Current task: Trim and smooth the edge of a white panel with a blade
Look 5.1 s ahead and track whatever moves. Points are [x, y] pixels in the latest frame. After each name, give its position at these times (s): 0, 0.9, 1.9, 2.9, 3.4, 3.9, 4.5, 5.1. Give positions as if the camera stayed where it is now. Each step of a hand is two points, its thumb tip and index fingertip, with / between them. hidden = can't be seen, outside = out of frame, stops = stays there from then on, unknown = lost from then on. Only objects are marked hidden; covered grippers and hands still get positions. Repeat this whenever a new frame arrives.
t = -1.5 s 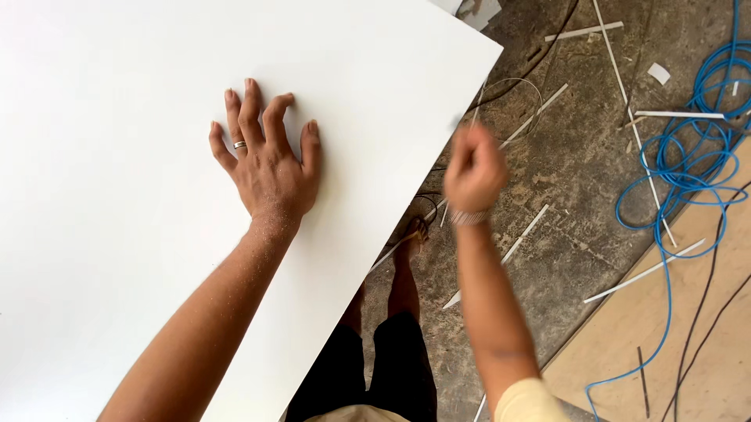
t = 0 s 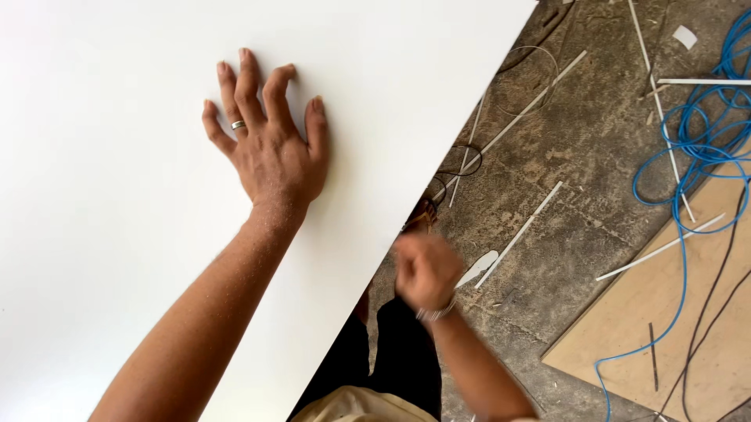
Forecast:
small metal blade: [401, 238] [434, 182] [501, 103] [504, 54] [510, 58] [309, 403] [338, 346] [356, 324]
right hand: [403, 247]/[400, 241] [439, 188]/[430, 191] [508, 110]/[497, 110] [525, 44]/[520, 55] [512, 86]/[502, 51] [300, 397]/[295, 389] [332, 350]/[337, 339] [348, 328]/[347, 318]

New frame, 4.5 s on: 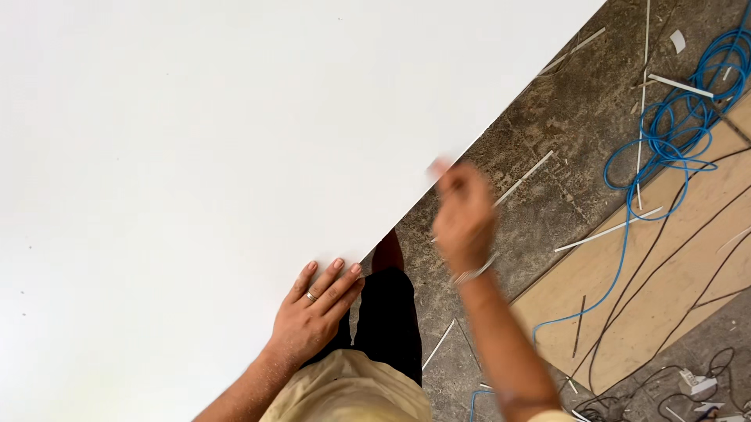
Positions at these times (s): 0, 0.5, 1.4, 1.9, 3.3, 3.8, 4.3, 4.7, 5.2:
small metal blade: [451, 178] [484, 150] [346, 305] [394, 234] [404, 227] [458, 165] [522, 106] [347, 283] [532, 71]
left hand: [332, 297]/[361, 279] [324, 315]/[334, 312] [337, 76]/[328, 39] [333, 67]/[330, 32] [331, 67]/[327, 35] [326, 66]/[322, 33] stops
right hand: [449, 177]/[444, 175] [472, 155]/[471, 145] [347, 285]/[336, 283] [398, 222]/[393, 221] [395, 222]/[403, 229] [445, 160]/[443, 169] [515, 118]/[503, 107] [340, 273]/[339, 267] [535, 80]/[528, 89]

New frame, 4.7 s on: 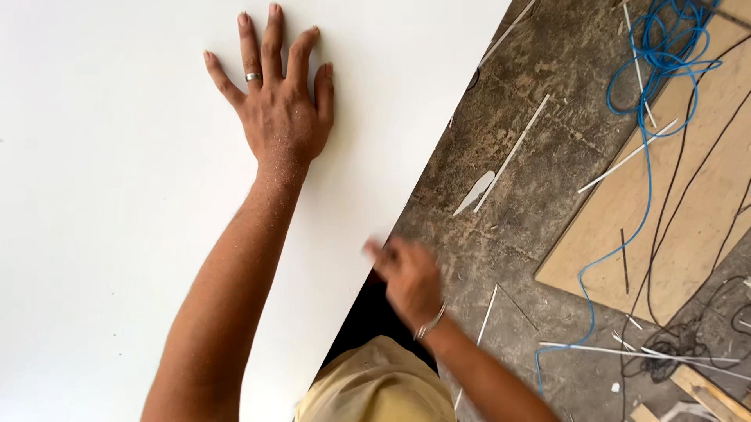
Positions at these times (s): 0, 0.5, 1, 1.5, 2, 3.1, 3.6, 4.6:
small metal blade: [388, 253] [502, 19] [443, 123] [373, 262] [485, 36] [416, 205] [396, 242] [435, 131]
right hand: [379, 246]/[377, 240] [507, 26]/[503, 36] [450, 128]/[447, 137] [386, 257]/[383, 257] [492, 44]/[485, 59] [410, 212]/[406, 215] [403, 248]/[397, 248] [446, 136]/[440, 146]

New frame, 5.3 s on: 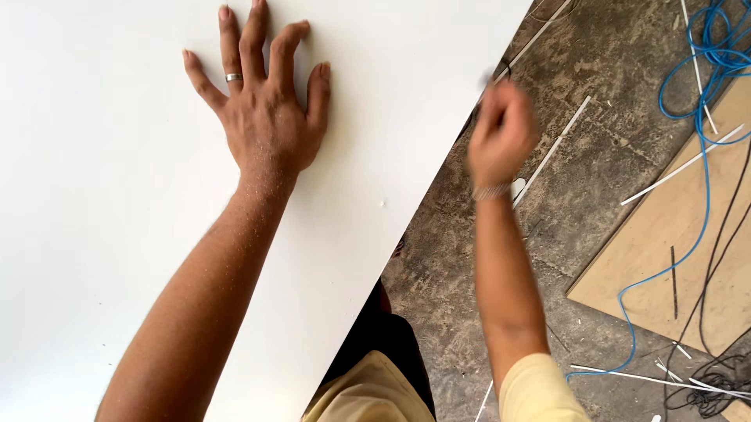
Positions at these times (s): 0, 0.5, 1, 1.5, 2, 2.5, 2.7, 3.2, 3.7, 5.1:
small metal blade: [488, 80] [428, 179] [449, 137] [464, 110] [481, 83] [519, 244] [495, 206] [536, 15] [495, 87] [467, 124]
left hand: [319, 68]/[303, 33] [316, 65]/[301, 31] [317, 68]/[301, 35] [316, 65]/[301, 31] [317, 65]/[300, 33] [443, 219]/[443, 175] [447, 362]/[453, 368] outside outside [455, 165]/[469, 122]
right hand: [487, 96]/[483, 96] [443, 173]/[441, 192] [459, 138]/[457, 152] [471, 122]/[466, 134] [492, 91]/[488, 102] [552, 217]/[549, 208] [493, 211]/[484, 208] [529, 51]/[518, 56] [500, 101]/[502, 92] [473, 116]/[480, 103]

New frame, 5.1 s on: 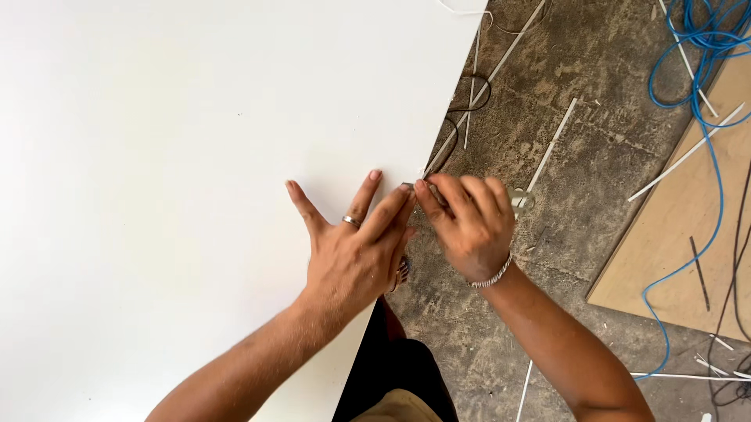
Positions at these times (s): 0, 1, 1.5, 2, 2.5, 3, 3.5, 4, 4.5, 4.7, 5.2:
small metal blade: [415, 188] [479, 267] [392, 276] outside outside outside outside outside [406, 270] [508, 8] [360, 376]
left hand: [410, 229]/[416, 186] [396, 235]/[418, 222] unknown
right hand: [424, 174]/[420, 171] [481, 264]/[475, 258] [397, 268]/[393, 273] outside/[509, 6] outside outside outside outside [400, 268]/[402, 253] [510, 39]/outside [360, 361]/[341, 360]

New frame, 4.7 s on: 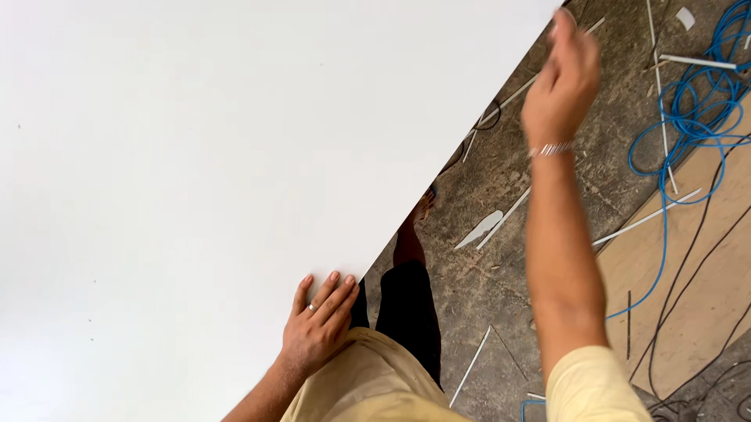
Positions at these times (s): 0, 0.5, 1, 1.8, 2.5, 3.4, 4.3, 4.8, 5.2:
small metal blade: [563, 33] [366, 293] [391, 257] [309, 362] [355, 291] [286, 382] [360, 274] [332, 307] [343, 288]
left hand: [349, 302]/[359, 285] [321, 315]/[324, 312] [248, 281]/[242, 271] [203, 249]/[191, 247] [200, 254]/[195, 251] [198, 257]/[191, 253] [202, 261]/[197, 256] [205, 252]/[190, 251] [206, 248]/[190, 247]
right hand: [556, 58]/[550, 20] [368, 282]/[356, 275] [374, 246]/[382, 246] [302, 358]/[306, 355] [352, 287]/[355, 283] [287, 379]/[285, 375] [358, 286]/[355, 284] [339, 310]/[333, 308] [358, 285]/[357, 287]

